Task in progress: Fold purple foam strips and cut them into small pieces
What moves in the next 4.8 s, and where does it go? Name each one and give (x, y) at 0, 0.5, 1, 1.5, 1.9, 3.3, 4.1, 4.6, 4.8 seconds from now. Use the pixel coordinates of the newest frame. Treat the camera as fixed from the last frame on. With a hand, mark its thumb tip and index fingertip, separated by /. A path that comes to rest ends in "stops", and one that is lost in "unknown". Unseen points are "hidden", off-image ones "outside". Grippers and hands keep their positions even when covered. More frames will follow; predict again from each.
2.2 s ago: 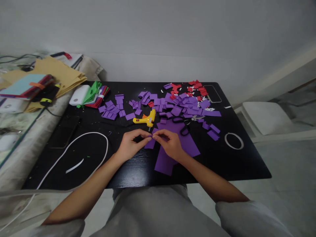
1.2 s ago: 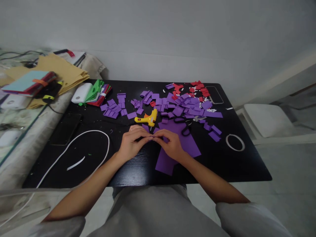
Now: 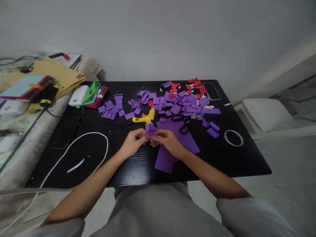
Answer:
folded purple foam strip: (151, 131) (150, 131) (153, 135) (157, 129) (152, 130) (157, 127) (152, 138) (151, 117) (155, 96)
left hand: (152, 137)/(147, 140) (151, 136)/(147, 139) (154, 142)/(151, 130) (150, 136)/(145, 140) (146, 133)/(149, 133) (148, 136)/(153, 131) (149, 133)/(146, 132) (145, 116)/(143, 115) (141, 99)/(146, 103)
right hand: (150, 137)/(152, 137) (152, 135)/(153, 129) (154, 130)/(156, 129) (167, 119)/(169, 118) (161, 124)/(161, 120) (152, 134)/(153, 126) (153, 134)/(158, 130) (158, 115)/(160, 116) (159, 94)/(158, 89)

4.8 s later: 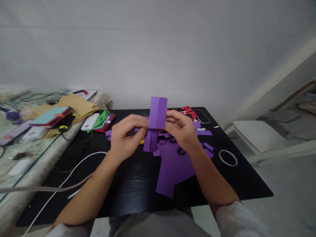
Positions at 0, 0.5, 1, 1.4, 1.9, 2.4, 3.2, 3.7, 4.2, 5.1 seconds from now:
folded purple foam strip: (156, 124) (153, 138) (154, 143) (146, 141) (157, 139) (157, 136) (148, 124) (152, 135) stops
left hand: (147, 126)/(150, 129) (149, 130)/(150, 127) (150, 132)/(152, 134) (144, 129)/(144, 130) (143, 129)/(143, 132) (149, 137)/(153, 129) (147, 125)/(143, 124) (148, 127)/(147, 125) (150, 129)/(150, 123) (149, 128)/(149, 126)
right hand: (158, 123)/(158, 120) (154, 128)/(154, 129) (153, 132)/(154, 134) (160, 129)/(162, 130) (157, 128)/(158, 130) (155, 129)/(156, 124) (150, 132)/(155, 124) (153, 128)/(155, 125) (153, 129)/(153, 123) (155, 126)/(152, 126)

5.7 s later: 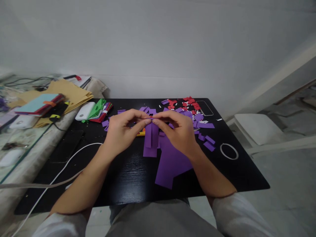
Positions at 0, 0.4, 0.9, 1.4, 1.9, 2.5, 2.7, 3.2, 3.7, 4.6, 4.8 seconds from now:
folded purple foam strip: (151, 135) (152, 138) (156, 133) (155, 132) (158, 133) (152, 134) (151, 135) (153, 127) (153, 126) (153, 126) (152, 128)
left hand: (150, 121)/(149, 118) (151, 121)/(149, 120) (151, 121)/(151, 117) (147, 119)/(149, 118) (152, 122)/(152, 112) (149, 119)/(150, 118) (148, 119)/(149, 118) (154, 119)/(149, 114) (153, 119)/(150, 110) (153, 121)/(151, 118) (153, 121)/(150, 120)
right hand: (153, 120)/(153, 118) (153, 121)/(153, 120) (153, 122)/(152, 118) (154, 124)/(153, 118) (157, 120)/(158, 119) (155, 121)/(154, 118) (155, 122)/(153, 118) (152, 122)/(156, 113) stops

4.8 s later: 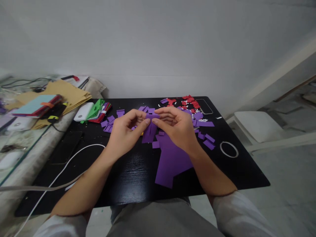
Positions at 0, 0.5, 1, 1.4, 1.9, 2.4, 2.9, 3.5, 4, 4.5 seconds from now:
folded purple foam strip: (150, 128) (149, 129) (149, 130) (149, 130) (151, 132) (151, 127) (152, 120) (152, 123) (155, 118) (151, 122)
left hand: (151, 120)/(148, 120) (152, 121)/(149, 123) (153, 118)/(148, 124) (150, 117)/(147, 125) (152, 122)/(149, 112) (151, 124)/(149, 114) (152, 127)/(147, 114) (151, 124)/(147, 117) (153, 130)/(149, 116) (150, 122)/(147, 112)
right hand: (150, 121)/(154, 113) (151, 122)/(154, 113) (150, 122)/(154, 117) (151, 120)/(154, 116) (153, 117)/(154, 115) (157, 113)/(155, 110) (161, 110)/(159, 108) (160, 110)/(159, 109) (164, 107)/(163, 107) (158, 112)/(159, 109)

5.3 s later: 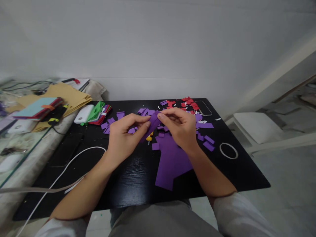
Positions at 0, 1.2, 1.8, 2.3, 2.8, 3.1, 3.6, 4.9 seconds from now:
folded purple foam strip: (151, 124) (152, 145) (156, 142) (149, 143) (145, 149) (139, 142) (146, 138) (148, 122)
left hand: (149, 123)/(150, 119) (146, 127)/(146, 130) (136, 121)/(136, 122) (145, 127)/(145, 130) (146, 132)/(147, 134) (137, 124)/(137, 127) (142, 123)/(146, 118) (145, 123)/(146, 117)
right hand: (157, 115)/(158, 115) (150, 130)/(149, 130) (153, 126)/(153, 126) (149, 127)/(151, 128) (152, 133)/(152, 133) (156, 122)/(159, 123) (151, 122)/(154, 123) (155, 121)/(150, 112)

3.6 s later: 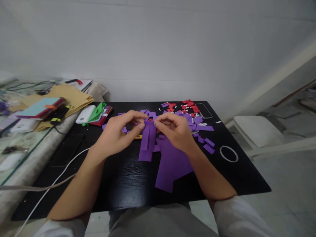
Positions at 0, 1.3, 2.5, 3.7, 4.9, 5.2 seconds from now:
folded purple foam strip: (148, 139) (150, 124) (148, 131) (155, 150) stops
left hand: (144, 125)/(147, 119) (146, 124)/(148, 119) (153, 136)/(156, 117) (146, 138)/(154, 135) (146, 137)/(150, 135) (147, 138)/(149, 135)
right hand: (153, 123)/(155, 124) (156, 123)/(152, 113) (157, 121)/(152, 116) (153, 133)/(152, 126) (153, 134)/(152, 130) (152, 134)/(151, 131)

